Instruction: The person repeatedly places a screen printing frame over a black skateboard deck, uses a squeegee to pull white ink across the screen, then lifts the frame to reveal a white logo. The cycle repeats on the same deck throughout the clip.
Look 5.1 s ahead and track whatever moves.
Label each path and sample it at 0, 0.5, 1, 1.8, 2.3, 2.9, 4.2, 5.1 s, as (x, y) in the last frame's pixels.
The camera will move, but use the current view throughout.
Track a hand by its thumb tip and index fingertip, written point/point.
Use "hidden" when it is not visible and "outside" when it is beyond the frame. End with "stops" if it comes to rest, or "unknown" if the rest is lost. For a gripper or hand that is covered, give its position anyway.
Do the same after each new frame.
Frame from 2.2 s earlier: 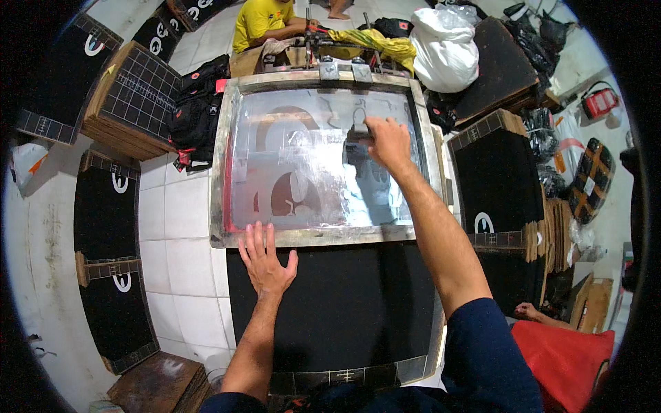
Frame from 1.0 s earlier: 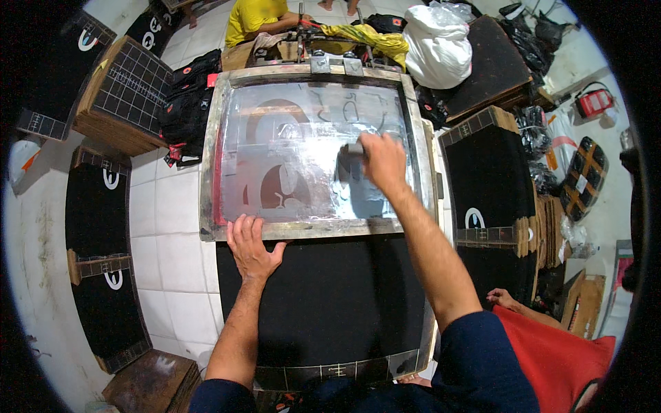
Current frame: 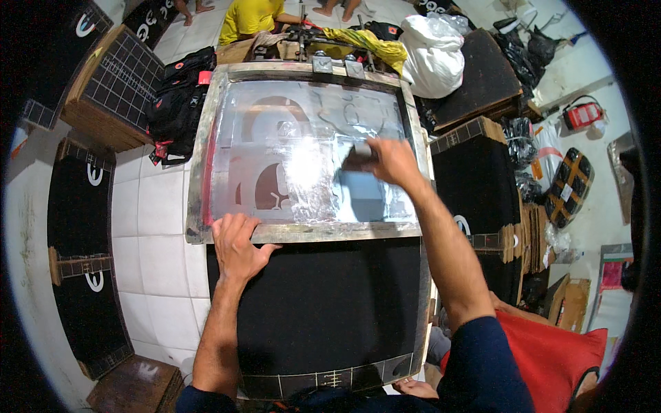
small grey squeegee: (365, 158) (363, 222) (454, 52) outside outside outside outside outside
screen printing frame: (308, 151) (314, 153) (347, 72) (339, 4) (350, 8) (353, 2) (346, 2) (338, 14)
board with black fabric and white logo: hidden hidden hidden hidden hidden hidden (201, 278) (103, 349)
left hand: (276, 243)/(258, 224) (276, 245)/(259, 225) (225, 121)/(163, 52) (232, 350)/(229, 346) (231, 355)/(232, 353) (237, 347)/(237, 343) (194, 338)/(191, 343) unknown
right hand: (367, 168)/(368, 149) (373, 234)/(369, 214) (416, 55)/(450, 46) outside outside outside outside outside

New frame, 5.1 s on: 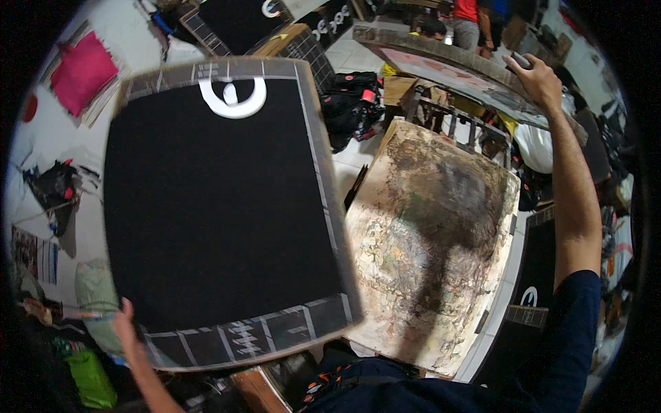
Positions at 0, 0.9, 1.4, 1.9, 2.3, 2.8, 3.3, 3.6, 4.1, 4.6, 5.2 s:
small grey squeegee: (524, 63) hidden hidden hidden hidden (453, 209) (466, 166) (464, 188) (459, 209) (469, 177) (462, 209)
screen printing frame: (465, 77) (462, 78) (452, 78) (445, 79) (474, 115) (442, 168) (435, 168) (435, 166) stops
board with black fabric and white logo: (222, 206) (413, 250) stops
left hand: (127, 296)/(128, 299) (315, 282)/(309, 279) (316, 275)/(307, 272) (315, 276)/(296, 273) (342, 155)/(337, 150) (376, 190)/(356, 181) (386, 219)/(383, 187) (389, 219)/(384, 188) (390, 216)/(386, 188) (387, 218)/(385, 193) (391, 212)/(388, 190)
right hand: (505, 61)/(523, 55) (505, 51)/(525, 55) (505, 40)/(530, 43) (504, 38)/(524, 37) (494, 99)/(515, 99) (454, 210)/(459, 202) (470, 175)/(470, 163) (468, 200)/(469, 186) (466, 218)/(464, 207) (474, 187)/(474, 171) (468, 218)/(467, 207)

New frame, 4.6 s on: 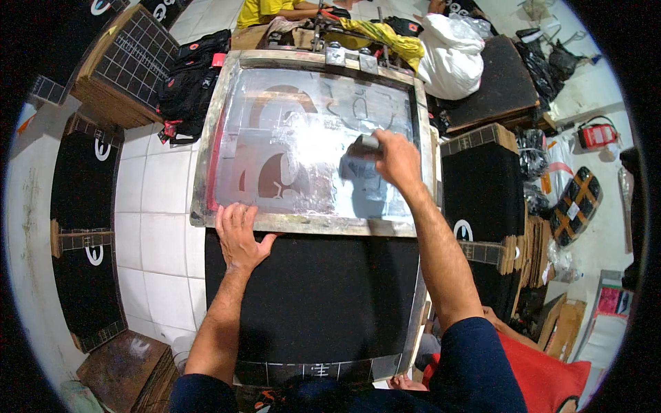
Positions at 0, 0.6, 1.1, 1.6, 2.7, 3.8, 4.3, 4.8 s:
small grey squeegee: (369, 147) (368, 198) (375, 178) (368, 203) outside outside (485, 2) (490, 1)
screen printing frame: (313, 140) (314, 140) (312, 143) (312, 141) outside (352, 2) (356, 15) (349, 14)
board with black fabric and white logo: hidden hidden hidden hidden hidden (80, 358) (159, 301) (315, 259)
left hand: (269, 235)/(255, 209) (272, 229)/(256, 206) (276, 233)/(257, 210) (275, 233)/(256, 212) (223, 335)/(223, 332) unknown
right hand: (378, 158)/(375, 138) (379, 206)/(376, 195) (380, 187)/(384, 171) (381, 215)/(378, 199) outside outside outside outside/(495, 5)

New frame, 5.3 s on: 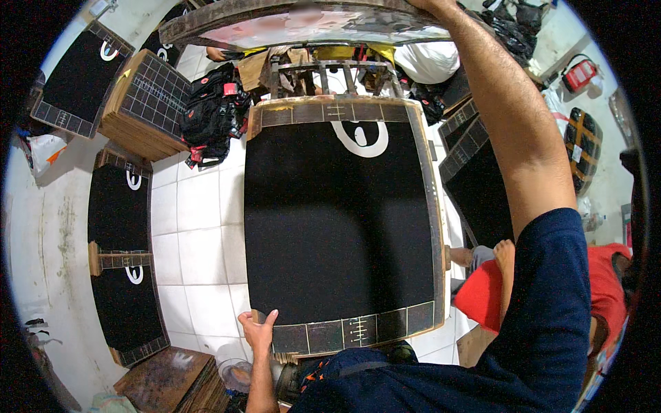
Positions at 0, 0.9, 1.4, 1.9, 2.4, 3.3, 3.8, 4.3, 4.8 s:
small grey squeegee: (385, 61) (365, 163) (354, 110) (363, 134) (367, 163) (369, 153) (375, 145) (358, 103) (374, 167)
screen printing frame: (310, 23) (330, 126) (322, 130) (321, 128) (323, 126) (321, 128) (319, 127) (316, 129) (327, 123)
left hand: (274, 312)/(250, 314) (248, 188)/(252, 198) (299, 207)/(278, 180) (300, 208)/(279, 181) (300, 205)/(281, 180) (302, 208)/(283, 184) (299, 197)/(283, 181) (300, 200)/(283, 183) (297, 195)/(278, 176)
right hand: outside (364, 168)/(368, 156) (358, 112)/(357, 101) (370, 141)/(368, 129) (377, 167)/(371, 157) (379, 161)/(374, 146) (383, 154)/(379, 141) (363, 112)/(361, 95) (381, 175)/(381, 157)

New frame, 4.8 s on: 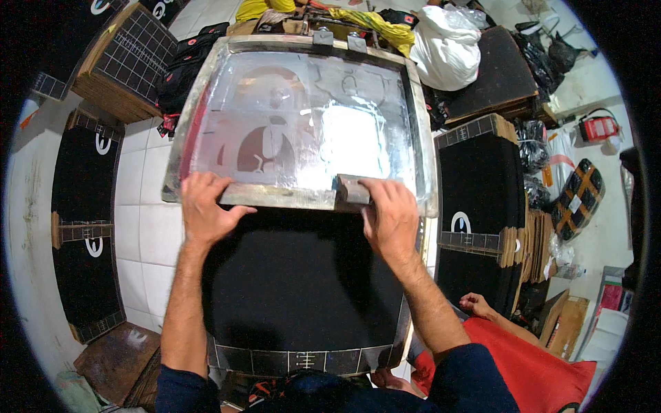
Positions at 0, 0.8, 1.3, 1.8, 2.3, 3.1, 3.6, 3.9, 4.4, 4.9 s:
small grey squeegee: (357, 191) outside outside outside outside outside hidden hidden hidden outside
screen printing frame: (306, 119) outside outside outside outside outside outside outside outside (335, 4)
board with black fabric and white logo: hidden hidden hidden hidden (126, 283) (136, 259) (245, 260) (291, 250) (303, 246) (299, 269)
left hand: (251, 207)/(229, 180) (208, 316)/(214, 318) (212, 326)/(211, 323) (208, 325)/(204, 323) (117, 315)/(119, 311) (105, 365)/(109, 359) (167, 340)/(174, 341) (203, 320)/(201, 328) (216, 318)/(194, 314) (195, 263)/(168, 252)
right hand: (365, 203)/(369, 181) outside outside outside outside outside outside outside unknown

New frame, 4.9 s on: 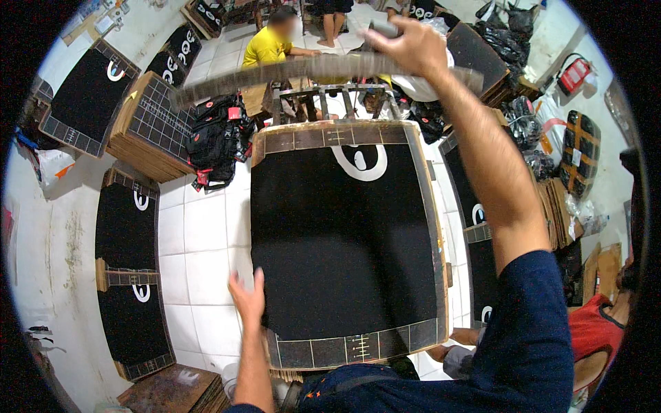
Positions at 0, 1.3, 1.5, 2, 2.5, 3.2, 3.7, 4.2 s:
small grey squeegee: (387, 30) (366, 172) (357, 131) (367, 183) (356, 132) (367, 169) (357, 132) (372, 189)
screen printing frame: (325, 70) (322, 151) (320, 152) (325, 150) (321, 153) (321, 151) (319, 153) (324, 150)
left hand: (259, 272)/(233, 269) (307, 230)/(285, 205) (307, 231)/(284, 207) (302, 223)/(286, 205) (302, 229)/(285, 209) (302, 220)/(285, 205) (302, 220)/(284, 207) (302, 216)/(282, 201)
right hand: (362, 42)/(389, 32) (375, 177)/(371, 162) (365, 142)/(364, 127) (375, 189)/(371, 178) (365, 141)/(363, 129) (377, 175)/(371, 163) (362, 142)/(358, 123) (380, 197)/(379, 181)

